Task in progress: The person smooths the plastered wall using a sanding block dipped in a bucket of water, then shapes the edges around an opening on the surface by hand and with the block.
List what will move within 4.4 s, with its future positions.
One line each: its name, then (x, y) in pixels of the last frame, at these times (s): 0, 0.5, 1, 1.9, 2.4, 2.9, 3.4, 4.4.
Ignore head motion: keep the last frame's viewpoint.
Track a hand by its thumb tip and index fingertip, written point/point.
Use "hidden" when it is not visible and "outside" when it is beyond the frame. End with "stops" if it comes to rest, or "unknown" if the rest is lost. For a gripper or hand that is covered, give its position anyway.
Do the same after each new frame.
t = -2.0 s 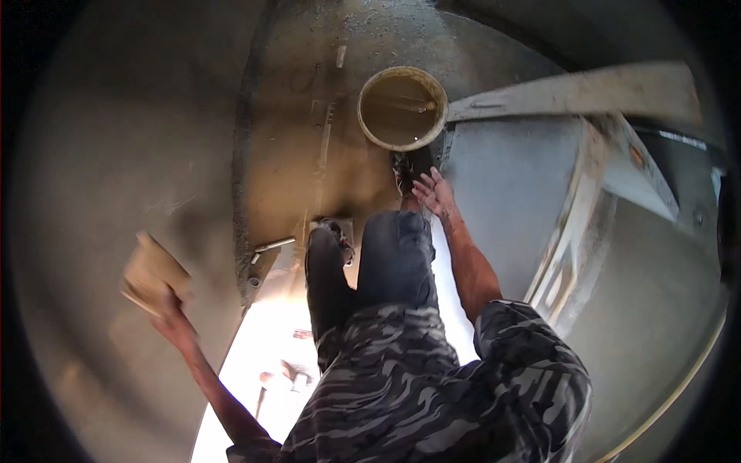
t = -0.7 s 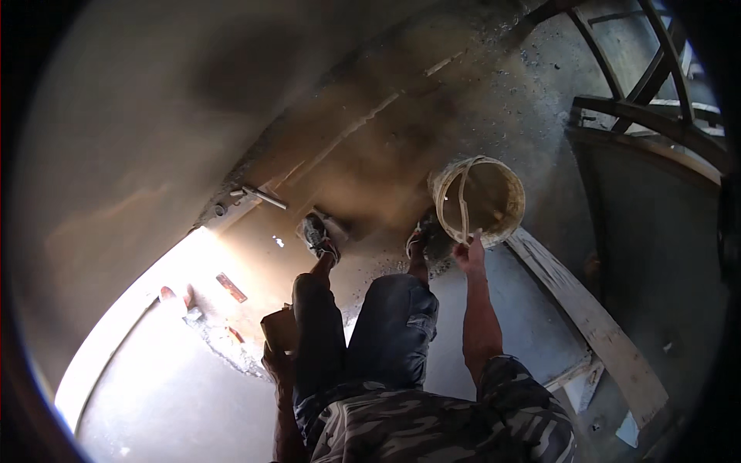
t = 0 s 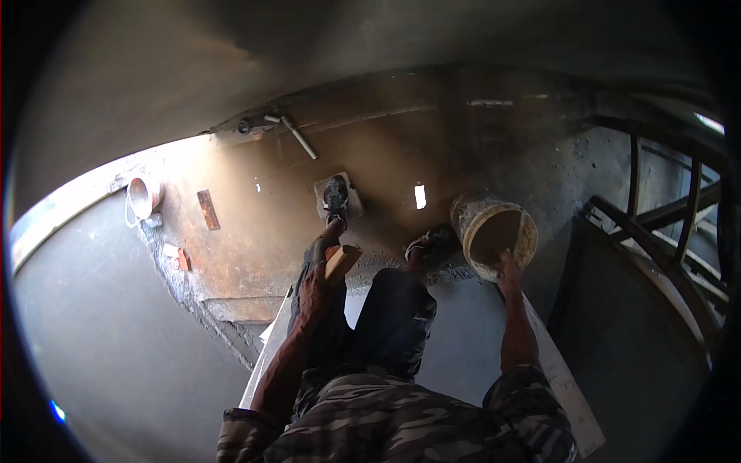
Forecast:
yellowish water bucket: (496, 238) (499, 233) (459, 195) (359, 127) (393, 126) (344, 127) stops
tan rectangular sanding block: (340, 262) (353, 257) (348, 248) (338, 236) (356, 228) (342, 256) (413, 326) hidden
left hand: (332, 273)/(328, 264) (340, 271)/(336, 257) (335, 263)/(332, 254) (331, 255)/(323, 241) (350, 243)/(348, 232) (330, 268)/(339, 255) (385, 303)/(403, 287) unknown
right hand: (508, 251)/(506, 256) (517, 260)/(522, 258) (486, 218)/(492, 226) (350, 123)/(357, 129) (440, 152)/(454, 151) (341, 277)/(340, 258) (432, 343)/(410, 314) unknown

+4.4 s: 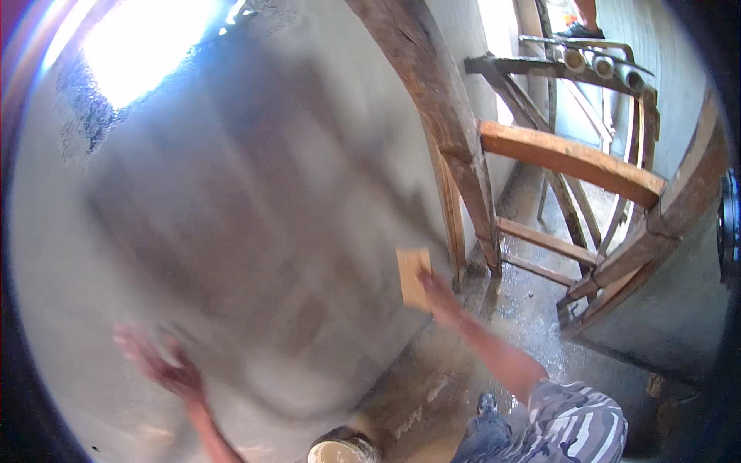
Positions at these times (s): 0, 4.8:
tan rectangular sanding block: (415, 278) (441, 202)
right hand: (414, 272)/(407, 266) (425, 203)/(436, 197)

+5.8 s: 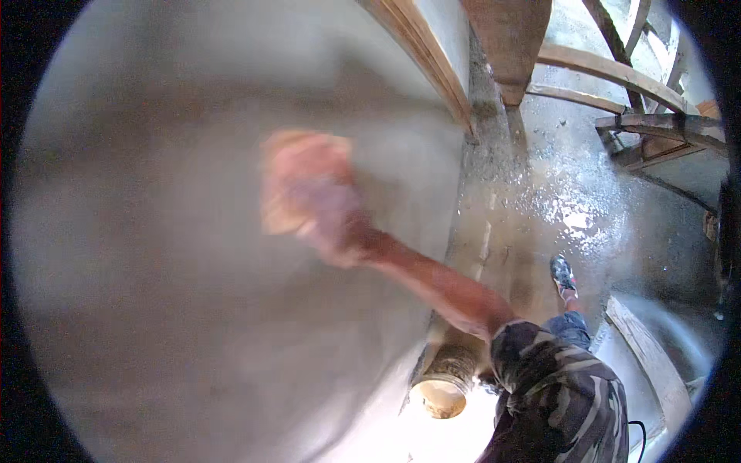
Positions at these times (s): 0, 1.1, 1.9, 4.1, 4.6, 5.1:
tan rectangular sanding block: (303, 179) (113, 173) hidden hidden hidden hidden
right hand: (301, 206)/(285, 168) (117, 127)/(98, 96) unknown

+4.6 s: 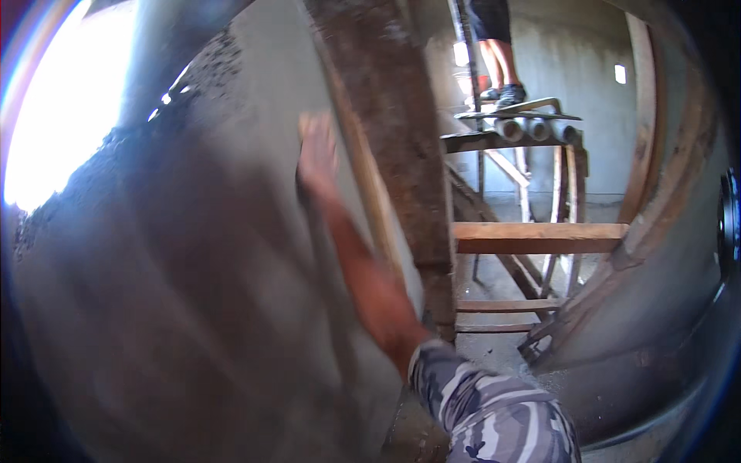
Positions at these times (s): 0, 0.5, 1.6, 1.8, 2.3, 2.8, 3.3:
tan rectangular sanding block: (316, 133) (268, 195) (123, 266) (167, 442) (161, 457) hidden outside
right hand: (305, 135)/(312, 119) (255, 233)/(258, 201) (120, 322)/(106, 284) (149, 448)/(126, 431) outside/(129, 456) unknown

